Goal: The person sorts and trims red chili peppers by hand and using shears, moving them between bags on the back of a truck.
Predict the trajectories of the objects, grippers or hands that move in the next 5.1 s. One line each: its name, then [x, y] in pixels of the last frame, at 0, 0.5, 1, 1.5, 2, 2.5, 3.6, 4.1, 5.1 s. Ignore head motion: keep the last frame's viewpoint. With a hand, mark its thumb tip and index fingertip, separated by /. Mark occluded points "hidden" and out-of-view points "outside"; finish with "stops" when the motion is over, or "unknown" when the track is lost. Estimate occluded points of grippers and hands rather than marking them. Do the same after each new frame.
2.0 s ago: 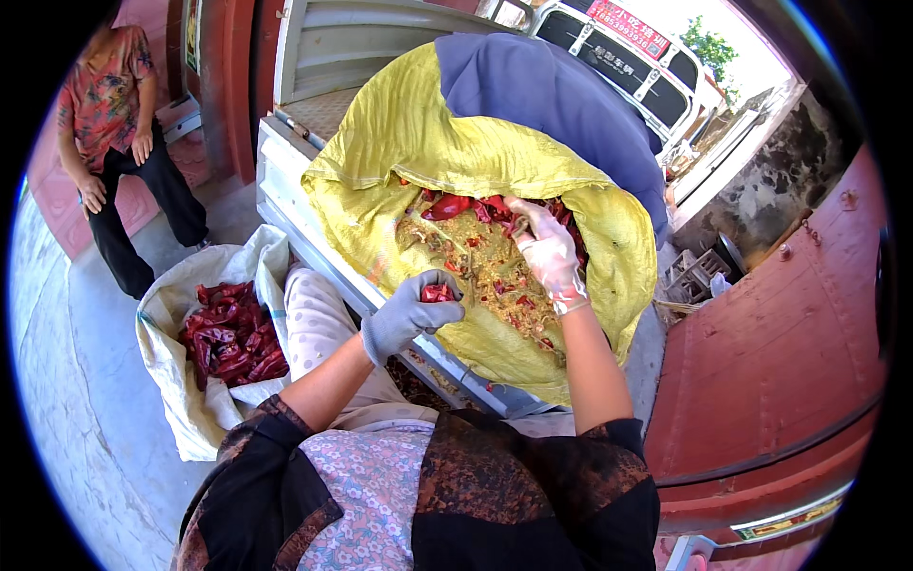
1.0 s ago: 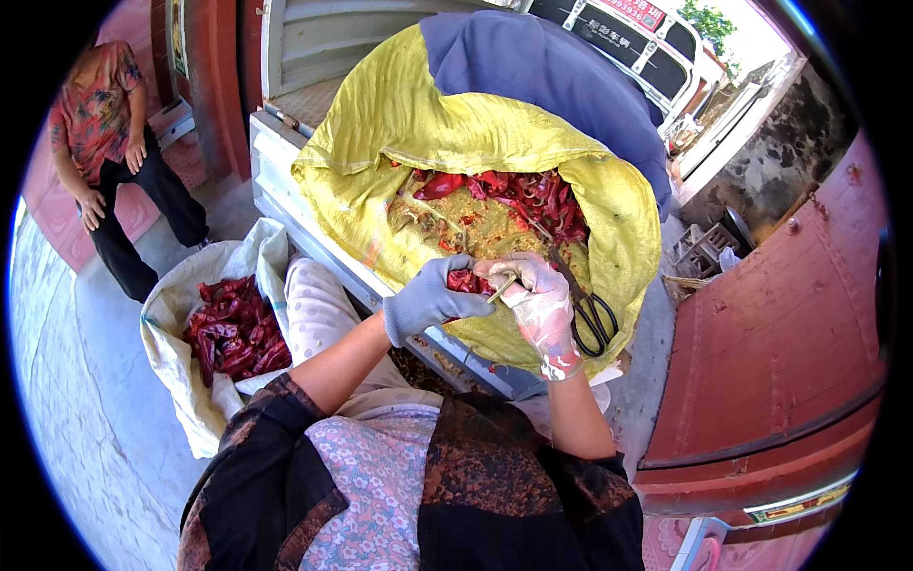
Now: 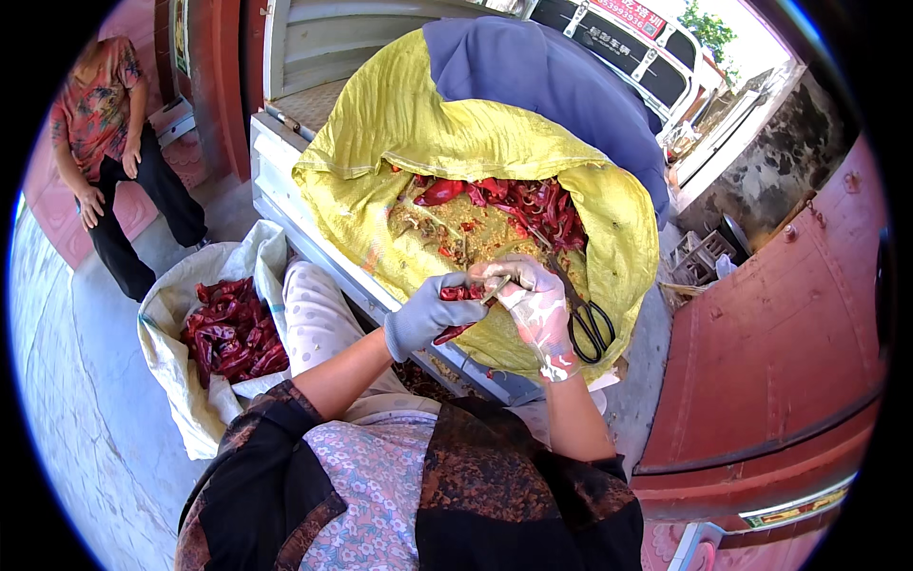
left hand: [483, 306]/[492, 296] [479, 303]/[490, 302] [482, 303]/[493, 290] [478, 305]/[484, 315] [490, 306]/[485, 318] [475, 307]/[479, 315] [243, 328]/[220, 304] [279, 322]/[269, 292] [257, 314]/[239, 315]
right hand: [492, 283]/[488, 274] [477, 273]/[485, 275] [493, 265]/[491, 269] [492, 276]/[480, 269] [489, 288]/[493, 284] [486, 273]/[483, 276] [448, 189]/[442, 178] [515, 199]/[507, 186] [533, 229]/[524, 203]

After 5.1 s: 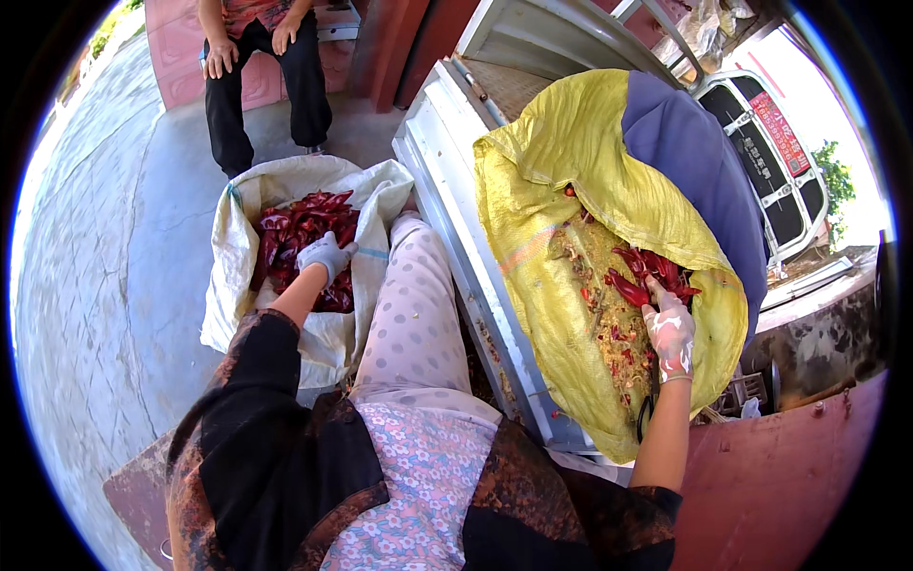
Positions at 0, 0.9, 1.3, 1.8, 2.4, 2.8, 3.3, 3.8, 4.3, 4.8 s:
white woven sack of chilies: [297, 264] [313, 264] [336, 259] [347, 263] [339, 255] [317, 275] [314, 279] [315, 278] [320, 272] [315, 267]
left hand: [351, 246]/[330, 237] [425, 313]/[426, 308] [312, 197]/[290, 143] [225, 269]/[211, 263] [186, 209]/[194, 204] [172, 245]/[163, 227] [299, 214]/[286, 183] [340, 255]/[334, 247] [343, 291]/[357, 236] [329, 209]/[329, 179]
right hand: [648, 306]/[651, 281] [427, 222]/[427, 226] [484, 215]/[469, 212] [524, 221]/[503, 211] [518, 204]/[503, 195] [465, 251]/[469, 240] [426, 286]/[418, 250] [495, 251]/[493, 249] [652, 206]/[655, 209] [648, 168]/[651, 139]

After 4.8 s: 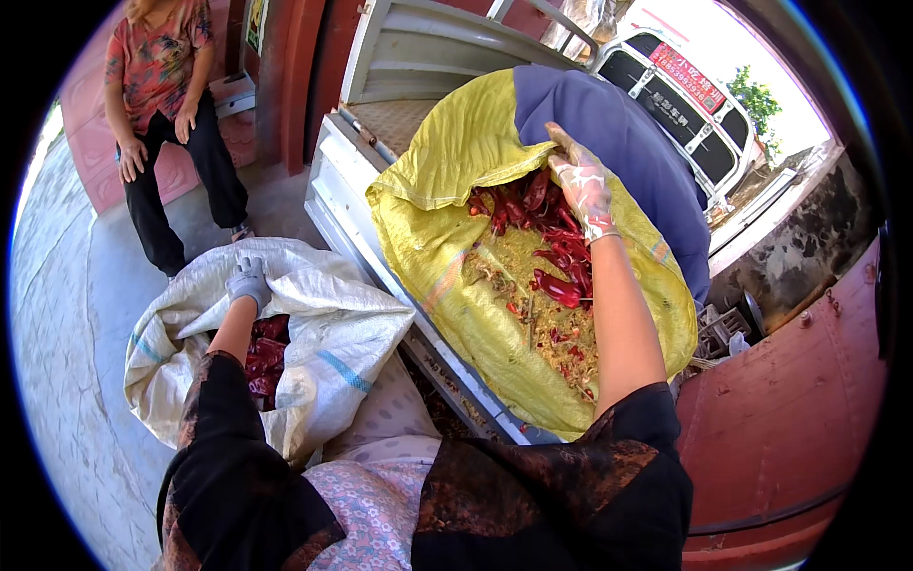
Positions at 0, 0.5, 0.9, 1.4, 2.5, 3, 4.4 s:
yellow woven sack of chilies: [528, 250] [531, 248] [524, 240] [531, 240] [548, 269] stops
handful of dried red chilies: hidden hidden hidden hidden [564, 273] [582, 285] [562, 343]
left hand: [263, 286]/[256, 256] [470, 201]/[460, 150] [470, 154]/[469, 156] [485, 162]/[484, 170] [550, 294]/[553, 247] [594, 302]/[600, 285] [571, 369]/[574, 336]
right hand: [553, 161]/[549, 132] [536, 177]/[526, 159] [515, 214]/[509, 209] [492, 213]/[487, 200] [581, 279]/[586, 266] [591, 296]/[598, 272] [576, 347]/[585, 351]

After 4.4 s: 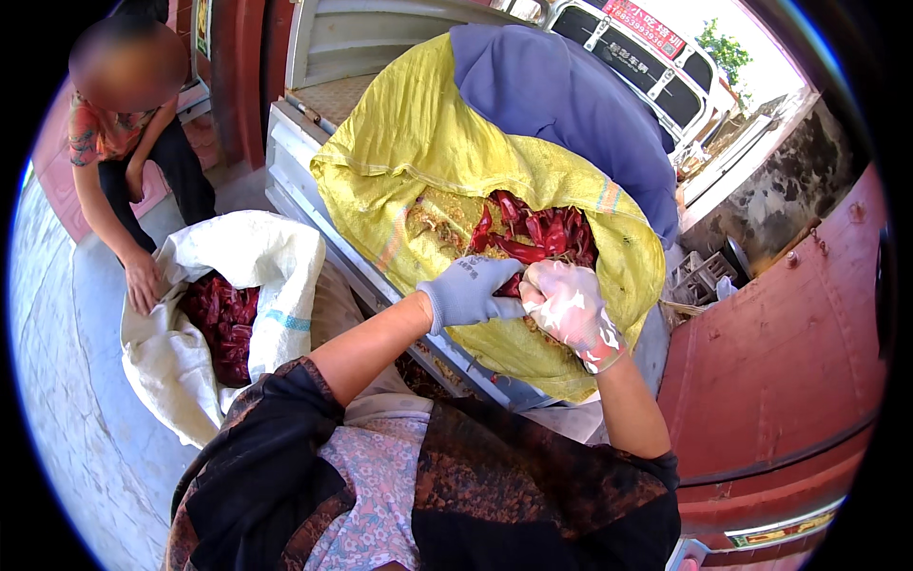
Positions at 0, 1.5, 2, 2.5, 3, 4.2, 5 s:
handful of dried red chilies: [512, 284] [430, 291] [430, 285] [488, 267] [486, 292] [504, 302] [468, 290]
left hand: [524, 309]/[524, 276] [440, 279]/[442, 308] [446, 257]/[455, 282] [508, 270]/[508, 265] [492, 289]/[505, 303] [519, 314]/[527, 311] [482, 284]/[491, 301]
right hand: [526, 286]/[537, 290] [518, 266]/[505, 246] [511, 232]/[521, 215] [496, 288]/[500, 282] [506, 278]/[506, 267] [543, 274]/[520, 276] [550, 254]/[541, 233]

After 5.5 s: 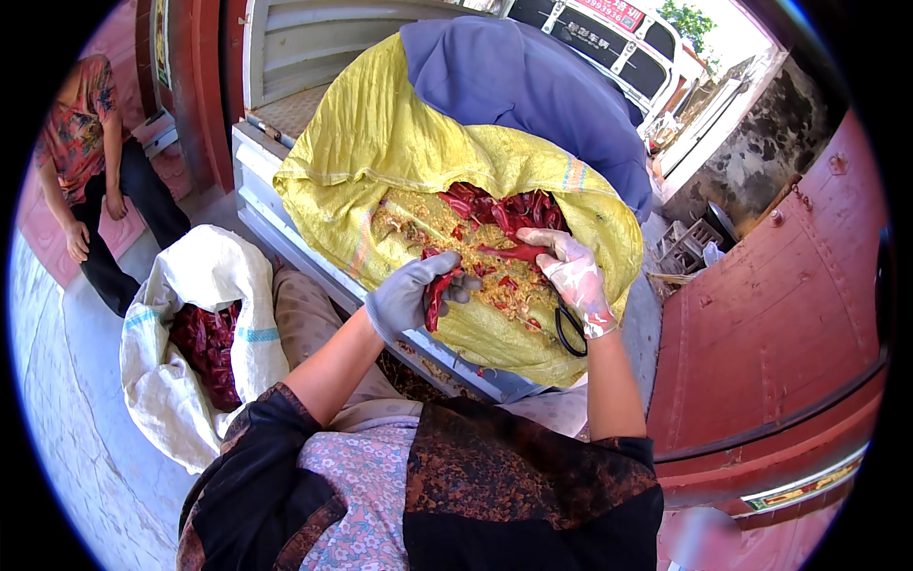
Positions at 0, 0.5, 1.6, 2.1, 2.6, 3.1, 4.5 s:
handful of dried red chilies: [437, 285] [449, 289] [461, 302] [458, 295] [460, 294] [460, 300] [457, 292]
left hand: [447, 253]/[461, 267] [463, 250]/[479, 262] [474, 299]/[487, 298] [480, 315]/[485, 307] [479, 309]/[473, 308] [480, 317]/[483, 303] [480, 298]/[481, 295]
right hand: [542, 255]/[530, 236] [546, 266]/[539, 243] [493, 281]/[491, 273] [490, 275]/[491, 276] [503, 272]/[488, 273] [509, 273]/[494, 271] [525, 251]/[503, 253]

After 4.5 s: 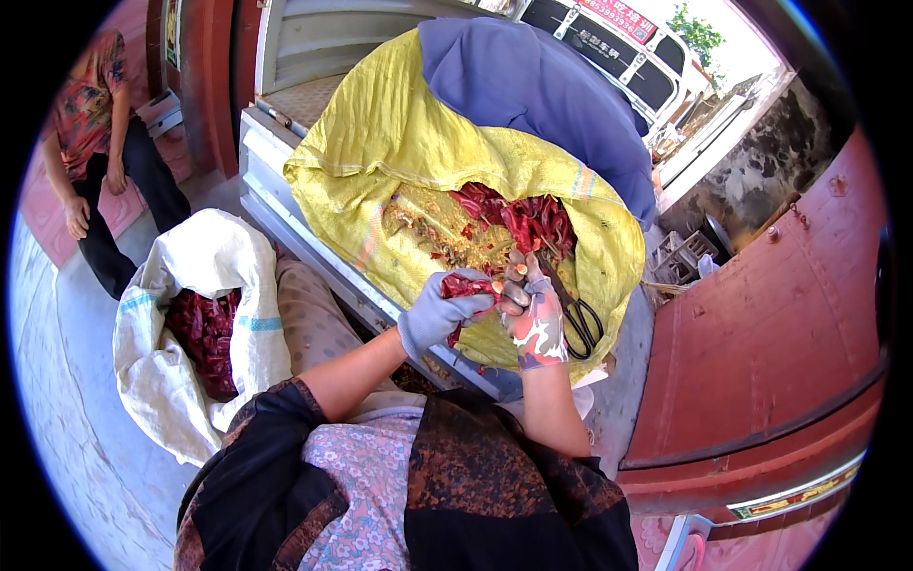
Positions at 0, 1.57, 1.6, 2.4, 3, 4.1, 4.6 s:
broad dried red chili: hidden [516, 252] [514, 255] [482, 272] [489, 283] [367, 218] hidden
left hand: [490, 298]/[491, 295] [439, 286]/[444, 219] [455, 287]/[464, 220] [492, 278]/[498, 300] [490, 291]/[489, 313] [384, 221]/[393, 249] [233, 303]/[218, 296]
right hand: [534, 255]/[513, 255] [541, 255]/[537, 247] [541, 256]/[536, 247] [498, 278]/[504, 268] [509, 274]/[500, 273] [502, 282]/[499, 271] [475, 200]/[476, 199]

